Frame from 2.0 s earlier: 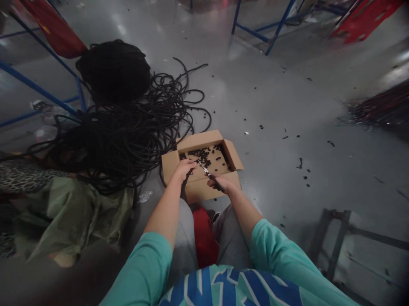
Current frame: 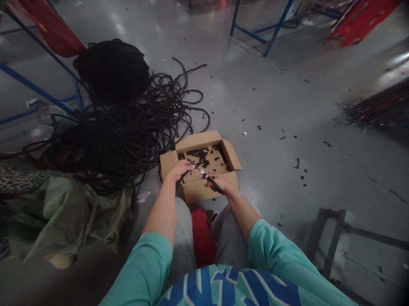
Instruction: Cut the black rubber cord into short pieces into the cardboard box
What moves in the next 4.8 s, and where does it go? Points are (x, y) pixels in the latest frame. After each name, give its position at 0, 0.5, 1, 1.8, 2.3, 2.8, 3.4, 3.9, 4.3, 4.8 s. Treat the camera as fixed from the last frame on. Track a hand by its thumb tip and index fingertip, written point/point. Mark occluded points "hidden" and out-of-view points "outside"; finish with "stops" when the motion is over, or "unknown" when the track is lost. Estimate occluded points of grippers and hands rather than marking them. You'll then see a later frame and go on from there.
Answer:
left hand: (196, 167)/(194, 168) (194, 159)/(194, 160) (199, 164)/(197, 162) (199, 163)/(195, 162) (199, 164)/(195, 166) (198, 165)/(194, 165) (194, 162)/(192, 159) (198, 163)/(194, 164) (198, 164)/(194, 164) (199, 165)/(194, 167)

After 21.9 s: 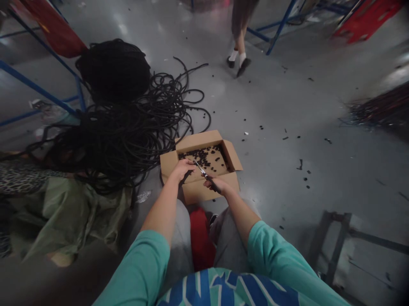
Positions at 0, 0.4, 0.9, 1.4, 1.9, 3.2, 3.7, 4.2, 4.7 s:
left hand: (198, 166)/(193, 164) (198, 166)/(194, 166) (197, 165)/(194, 166) (196, 165)/(194, 167) (195, 162)/(192, 161) (196, 166)/(192, 166) (197, 167)/(194, 169) (196, 167)/(194, 169) (199, 171)/(196, 175)

